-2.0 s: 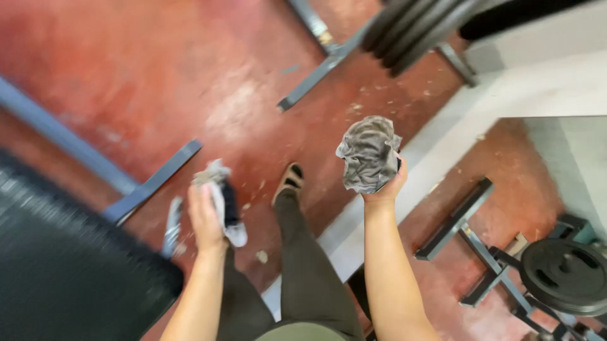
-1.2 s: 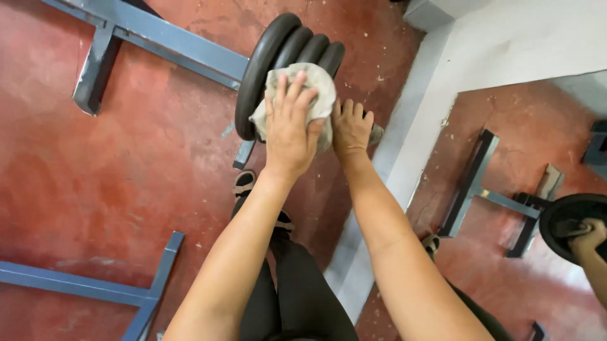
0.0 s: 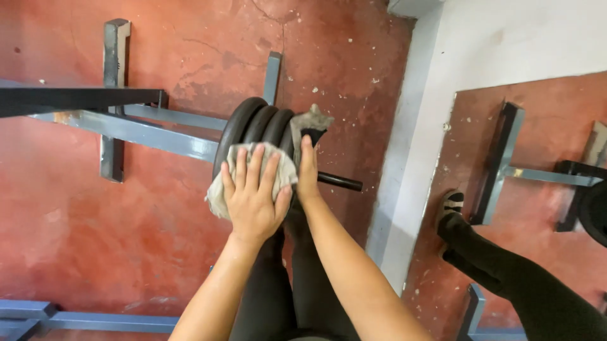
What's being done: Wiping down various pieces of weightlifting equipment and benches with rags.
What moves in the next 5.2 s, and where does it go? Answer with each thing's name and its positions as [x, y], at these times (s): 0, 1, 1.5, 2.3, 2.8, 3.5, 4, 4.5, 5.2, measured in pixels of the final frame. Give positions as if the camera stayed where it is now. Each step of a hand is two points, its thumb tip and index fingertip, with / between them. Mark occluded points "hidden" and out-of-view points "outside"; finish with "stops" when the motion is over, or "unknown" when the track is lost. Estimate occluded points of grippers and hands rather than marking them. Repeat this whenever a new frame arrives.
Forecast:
off-white rag: [250, 177] [226, 196] [236, 166] [235, 139] [238, 162] [269, 116] [236, 129] [229, 183] [265, 118]
dirty dark gray rag: [309, 129] [287, 149] [285, 134] [285, 139] [292, 115] [268, 199] [300, 118] [288, 112] [263, 179]
left hand: [290, 185]/[278, 154] [244, 215]/[244, 187] [246, 148]/[242, 125] [247, 151]/[245, 126] [252, 172]/[249, 145] [273, 113]/[268, 104] [240, 140]/[239, 123] [244, 198]/[234, 170] [272, 110]/[269, 102]
right hand: [305, 139]/[309, 135] [292, 133]/[305, 107] [277, 130]/[302, 113] [278, 125]/[299, 102] [293, 115]/[302, 104] [265, 202]/[291, 177] [295, 109]/[318, 97] [274, 107]/[302, 108] [255, 180]/[287, 153]

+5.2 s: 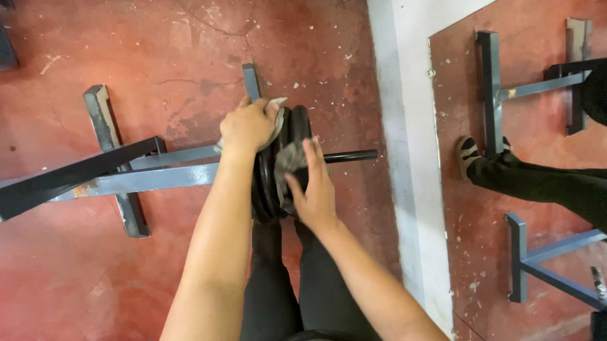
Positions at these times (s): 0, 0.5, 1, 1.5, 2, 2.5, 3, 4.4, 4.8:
off-white rag: [268, 118] [264, 190] [264, 129] [245, 143] [253, 140] [254, 122] [254, 189] [263, 179] [243, 251]
dirty dark gray rag: [293, 169] [292, 130] [314, 213] [295, 140] [270, 110] [262, 107] [227, 138] [229, 102] [201, 143]
left hand: [273, 108]/[266, 103] [273, 213]/[272, 193] [279, 127]/[274, 115] [248, 170]/[241, 144] [269, 163]/[263, 141] [270, 105]/[258, 101] [288, 184]/[260, 176] [288, 151]/[255, 155] [241, 251]/[233, 254]
right hand: [286, 173]/[306, 137] [290, 119]/[300, 98] [310, 222]/[312, 203] [293, 189]/[287, 148] [269, 93]/[264, 87] [278, 109]/[273, 111] [256, 142]/[234, 140] [242, 104]/[238, 93] [196, 140]/[177, 129]

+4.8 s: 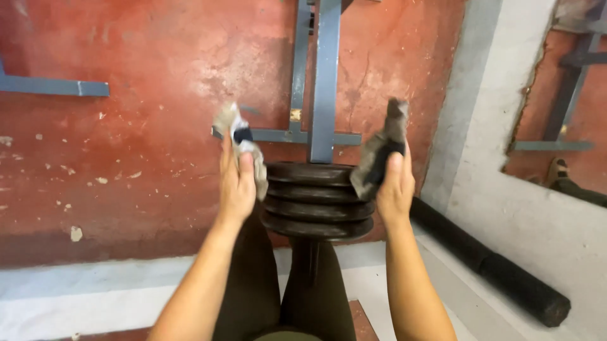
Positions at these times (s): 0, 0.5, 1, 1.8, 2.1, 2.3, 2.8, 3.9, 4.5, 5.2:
off-white rag: [242, 147] [323, 104] [326, 17] [324, 63] [324, 101] [323, 132] [331, 175] [308, 158] [294, 167] [348, 161]
dirty dark gray rag: [382, 152] [326, 135] [323, 64] [328, 94] [328, 137] [336, 152] [356, 186] [364, 168] [347, 160] [375, 158]
left hand: [249, 150]/[234, 128] [323, 127]/[321, 92] [325, 37]/[324, 5] [325, 87]/[318, 63] [323, 132]/[325, 99] [323, 152]/[323, 126] [341, 180]/[333, 166] [296, 148]/[305, 166] [288, 159]/[288, 158] [386, 172]/[368, 165]
right hand: [393, 155]/[399, 133] [326, 141]/[334, 96] [321, 50]/[333, 22] [313, 104]/[333, 74] [324, 155]/[337, 105] [335, 163]/[333, 125] [345, 164]/[336, 162] [378, 162]/[366, 158] [359, 157]/[356, 166] [389, 152]/[378, 160]

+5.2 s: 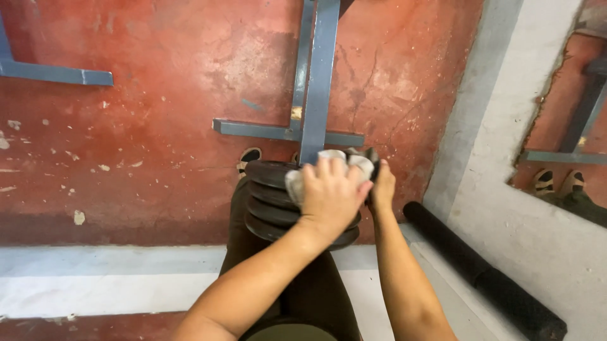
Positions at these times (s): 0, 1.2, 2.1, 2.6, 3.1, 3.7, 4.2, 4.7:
off-white rag: [332, 170] [289, 167] [264, 145] [287, 164] [322, 171] [244, 156] [317, 118] [325, 66]
dirty dark gray rag: [369, 165] [351, 174] [290, 166] [316, 174] [379, 169] [298, 169] [346, 118] [348, 101]
left hand: [370, 184]/[352, 176] [292, 165]/[284, 166] [255, 140]/[260, 151] [285, 170]/[286, 164] [376, 180]/[358, 168] [241, 160]/[243, 163] [326, 157]/[324, 130] [324, 88]/[340, 62]
right hand: [384, 159]/[373, 166] [373, 173]/[360, 172] [238, 175]/[245, 167] [301, 186]/[303, 163] [376, 173]/[370, 166] [265, 187]/[267, 163] [360, 114]/[364, 89] [358, 95]/[362, 90]

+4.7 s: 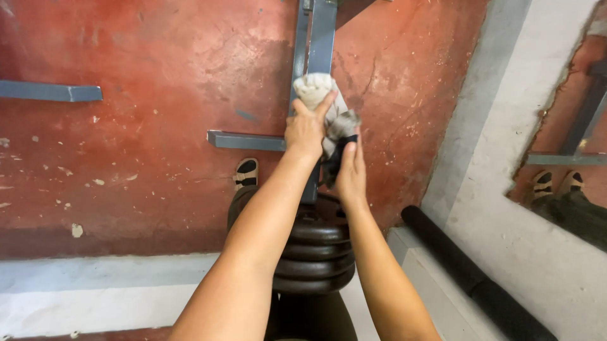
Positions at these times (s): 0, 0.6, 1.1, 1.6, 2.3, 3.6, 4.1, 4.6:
off-white rag: [317, 95] [336, 38] [309, 163] [305, 126] [317, 27] [330, 109] [326, 101] [328, 24]
dirty dark gray rag: [340, 140] [312, 144] [354, 173] [341, 164] [306, 150] [312, 162] [311, 147] [309, 92]
left hand: [316, 117]/[332, 91] [341, 58]/[343, 23] [300, 206]/[323, 189] [294, 162]/[316, 142] [326, 36]/[324, 10] [348, 157]/[330, 147] [313, 132]/[331, 112] [326, 54]/[336, 32]
right hand: [350, 137]/[355, 126] [288, 179]/[318, 134] [359, 172]/[366, 161] [342, 181]/[368, 154] [282, 167]/[324, 161] [290, 164]/[311, 159] [294, 163]/[322, 156] [289, 113]/[332, 95]

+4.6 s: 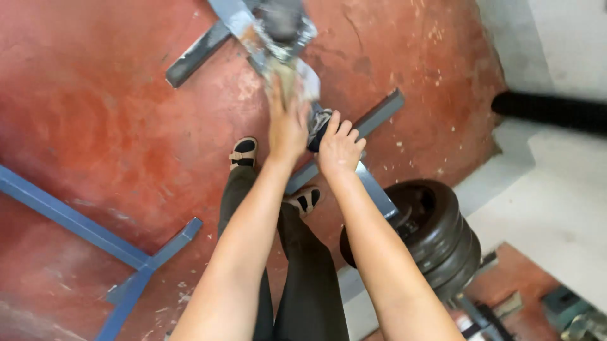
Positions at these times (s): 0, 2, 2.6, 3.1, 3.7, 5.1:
off-white rag: [290, 81] [284, 4] outside [279, 27] outside [294, 15]
dirty dark gray rag: [320, 127] [314, 127] [345, 37] [315, 48] [340, 42] [324, 26]
left hand: [308, 102]/[301, 80] outside [264, 50]/[225, 5] [264, 22]/[276, 31] [278, 4]/[319, 7] [326, 28]/outside
right hand: [319, 154]/[339, 113] [316, 135]/[331, 119] [357, 42]/outside [311, 55]/[325, 43] [350, 122]/[339, 107] [291, 35]/outside

